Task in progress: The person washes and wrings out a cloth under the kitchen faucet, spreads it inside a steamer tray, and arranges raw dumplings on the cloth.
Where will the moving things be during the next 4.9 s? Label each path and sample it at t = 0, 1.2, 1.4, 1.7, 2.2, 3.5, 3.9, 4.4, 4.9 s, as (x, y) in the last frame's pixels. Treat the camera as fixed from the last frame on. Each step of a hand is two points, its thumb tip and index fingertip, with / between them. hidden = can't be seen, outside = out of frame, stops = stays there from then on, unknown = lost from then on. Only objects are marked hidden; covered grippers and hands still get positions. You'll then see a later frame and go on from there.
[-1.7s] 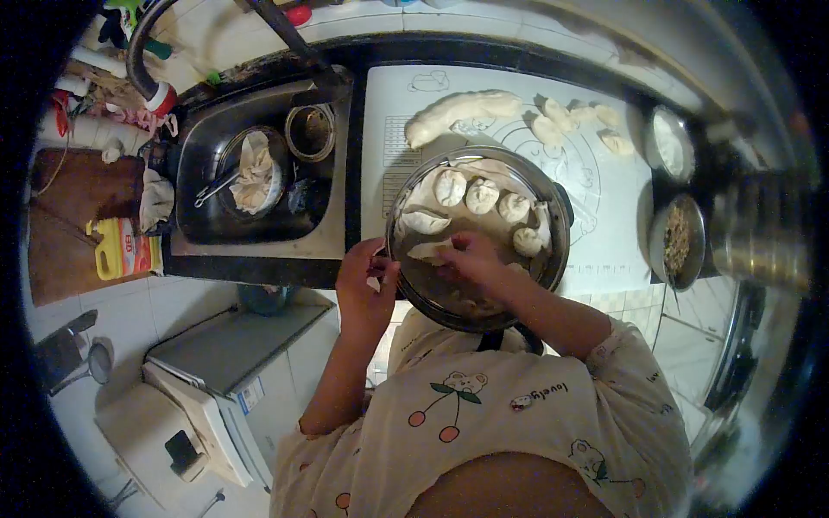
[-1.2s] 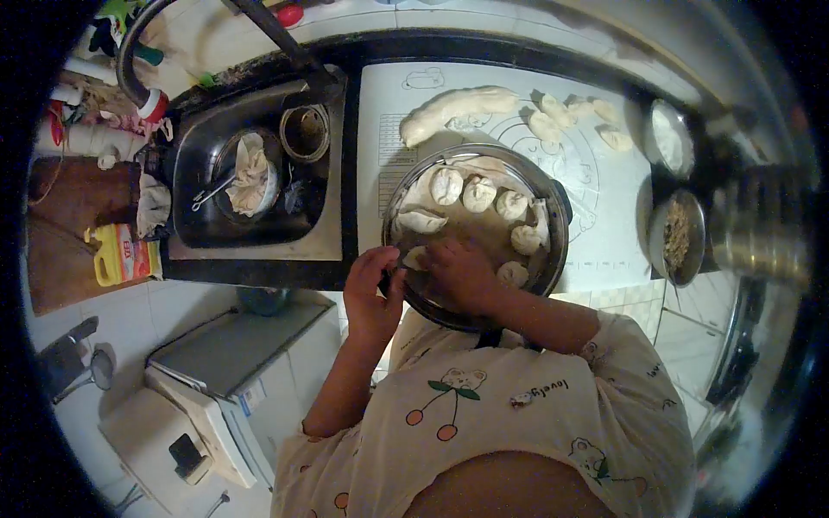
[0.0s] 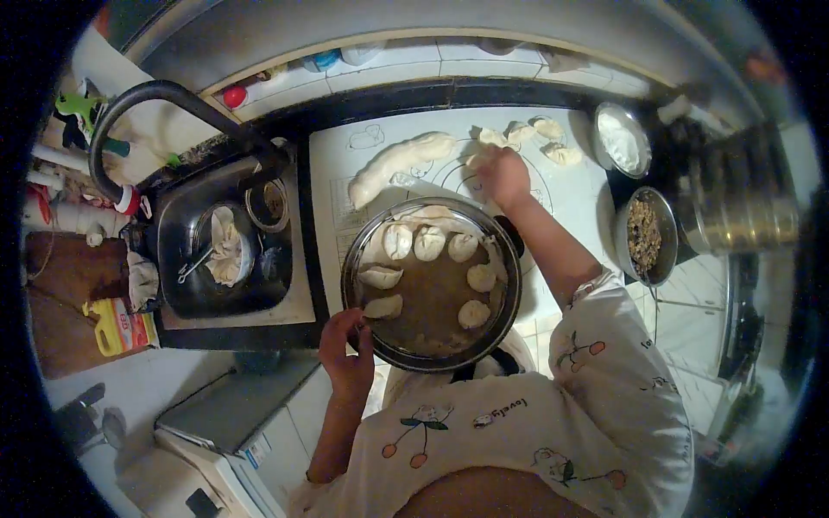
crescent dumpling: (479, 159) (472, 291) (433, 314) (402, 326) (404, 327) (415, 322) stops
crescent dumpling: (562, 154) (562, 154) (562, 154) (562, 154) (562, 154) (557, 150) (552, 157) (523, 212) (524, 201)
left hand: (363, 330)/(359, 314) (441, 311)/(430, 279) (350, 297)/(335, 278) (341, 316)/(329, 300) (394, 337)/(393, 318) (426, 347)/(416, 341) (429, 346)/(423, 331) (432, 342)/(430, 327) (428, 341)/(429, 321)
right hand: (483, 170)/(485, 159) (480, 293)/(469, 268) (437, 318)/(437, 302) (406, 328)/(411, 312) (418, 335)/(406, 309) (562, 166)/(565, 144) (554, 167)/(556, 153) (533, 216)/(519, 201) (531, 212)/(526, 186)

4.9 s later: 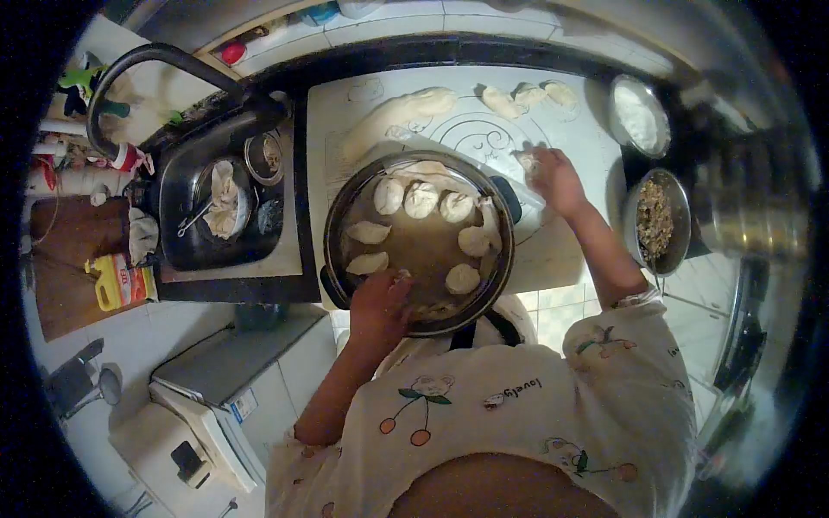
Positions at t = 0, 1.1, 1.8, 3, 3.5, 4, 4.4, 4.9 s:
crescent dumpling: (527, 164) (430, 287) stops
crescent dumpling: (501, 102) (501, 102) (501, 102) (489, 96) (549, 152) (450, 214) (414, 244) (420, 235)
left hand: (408, 303)/(408, 281) (406, 303)/(408, 276) (432, 278)/(431, 270) (416, 300)/(407, 275) (397, 290)/(390, 269) (386, 295)/(374, 271) (413, 264)/(406, 237) (401, 239)/(404, 232)
right hand: (534, 177)/(530, 149) (463, 284)/(442, 265) (466, 287)/(468, 274) (488, 113)/(487, 98) (548, 166)/(548, 144) (442, 221)/(451, 193) (417, 237)/(422, 230) (434, 233)/(439, 221)

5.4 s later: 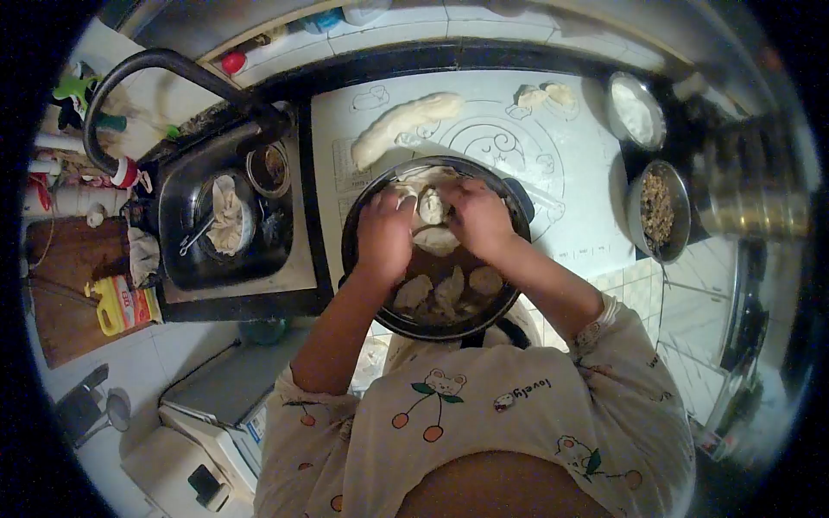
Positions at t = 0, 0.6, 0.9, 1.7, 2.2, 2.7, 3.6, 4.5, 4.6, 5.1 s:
round pleated dumpling: (433, 206) hidden hidden hidden (430, 193) (423, 190) hidden hidden hidden hidden
left hand: (404, 224)/(409, 204) (413, 217)/(412, 183) (412, 213)/(404, 180) (418, 199)/(425, 182) (415, 196)/(421, 179) (403, 217)/(404, 189) (401, 217)/(395, 192) (425, 208)/(421, 180) (429, 209)/(427, 182) (439, 210)/(437, 179)
right hand: (451, 220)/(443, 189) (435, 221)/(428, 189) (435, 225)/(431, 191) (451, 209)/(446, 180) (436, 207)/(443, 183) (434, 206)/(436, 179) (432, 206)/(428, 181) (452, 201)/(444, 177) (459, 203)/(452, 177) (485, 224)/(477, 208)

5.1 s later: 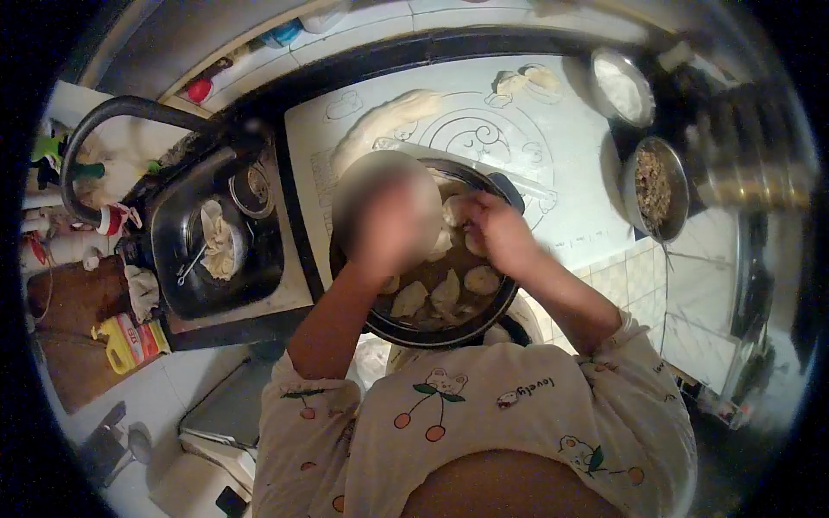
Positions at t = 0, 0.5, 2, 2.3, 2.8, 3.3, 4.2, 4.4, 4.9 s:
crescent dumpling: (510, 84) (510, 84) (510, 84) (510, 84) (510, 84) (510, 71) (556, 154) (553, 168) (501, 242)
left hand: (424, 215)/(418, 184) (417, 249)/(404, 222) (418, 251)/(426, 230) (424, 251)/(427, 229) (426, 254)/(429, 223) (402, 290)/(391, 266) (401, 294)/(390, 269) (448, 303)/(438, 277) (460, 302)/(444, 271)
right hand: (473, 225)/(463, 209) (467, 224)/(455, 196) (455, 239)/(440, 225) (453, 237)/(442, 224) (454, 236)/(442, 225) (519, 87)/(509, 66) (560, 166)/(555, 145) (552, 169)/(552, 153) (501, 243)/(500, 229)

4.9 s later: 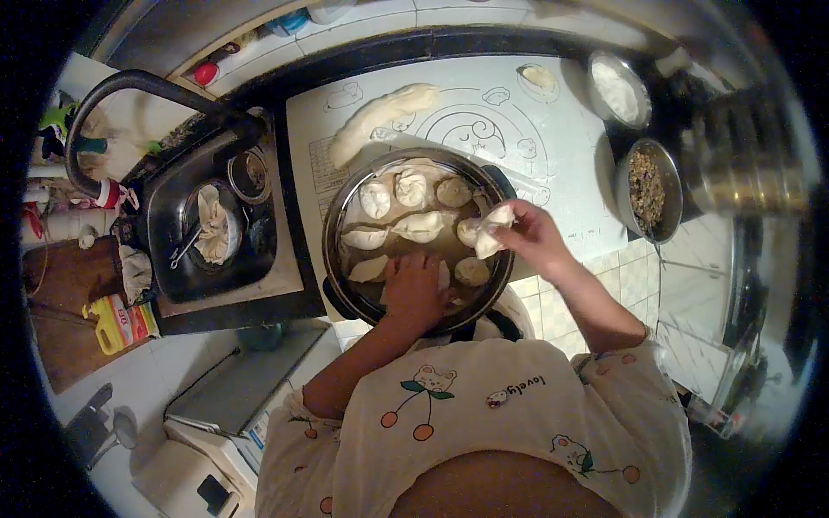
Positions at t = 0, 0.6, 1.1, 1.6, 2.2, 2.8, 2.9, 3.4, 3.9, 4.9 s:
crescent dumpling: (443, 276) (443, 276) (443, 276) (443, 276) (436, 285) (429, 293) (428, 293) (431, 296) (442, 254) (421, 257)
crescent dumpling: (492, 231) (376, 255) (374, 268) (358, 266) (331, 270) (338, 266) (342, 264) (353, 269) (356, 270) (391, 279)
left hand: (450, 292)/(435, 260) (384, 272)/(381, 246) (382, 285)/(378, 254) (367, 281)/(361, 253) (342, 281)/(331, 256) (348, 276)/(338, 251) (352, 278)/(340, 251) (365, 282)/(353, 255) (369, 283)/(357, 255) (399, 294)/(391, 267)
right hand: (492, 231)/(492, 218) (461, 275)/(450, 251) (466, 276)/(465, 269) (448, 289)/(431, 272) (409, 302)/(396, 278) (448, 295)/(426, 279) (449, 295)/(426, 280) (446, 293)/(422, 279) (445, 255)/(435, 230) (438, 267)/(444, 242)

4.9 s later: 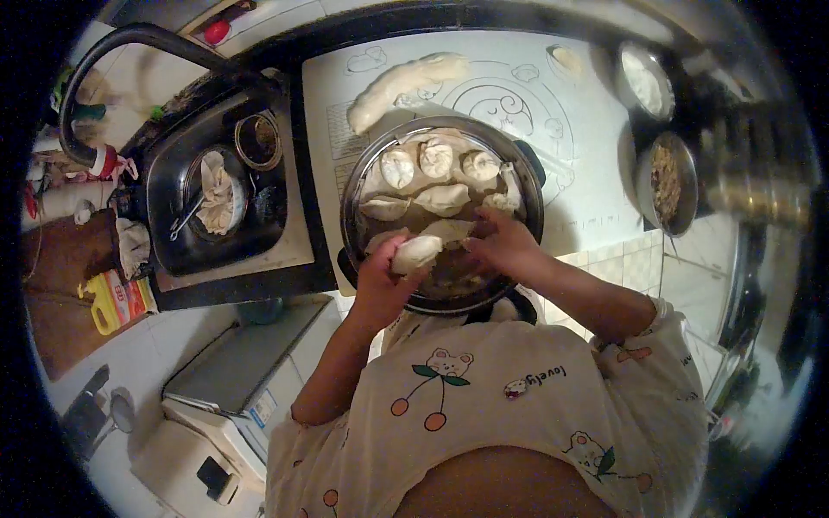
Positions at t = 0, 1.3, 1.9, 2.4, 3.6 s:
crescent dumpling: (416, 254) hidden (461, 275) stops
left hand: (422, 270)/(414, 240) (448, 269)/(446, 266) (443, 273)/(445, 263) (428, 270)/(424, 261) (421, 206)/(428, 193)
right hand: (465, 243)/(470, 217) (472, 277)/(475, 277) (480, 269)/(478, 262) (507, 229)/(504, 214) (477, 208)/(466, 191)

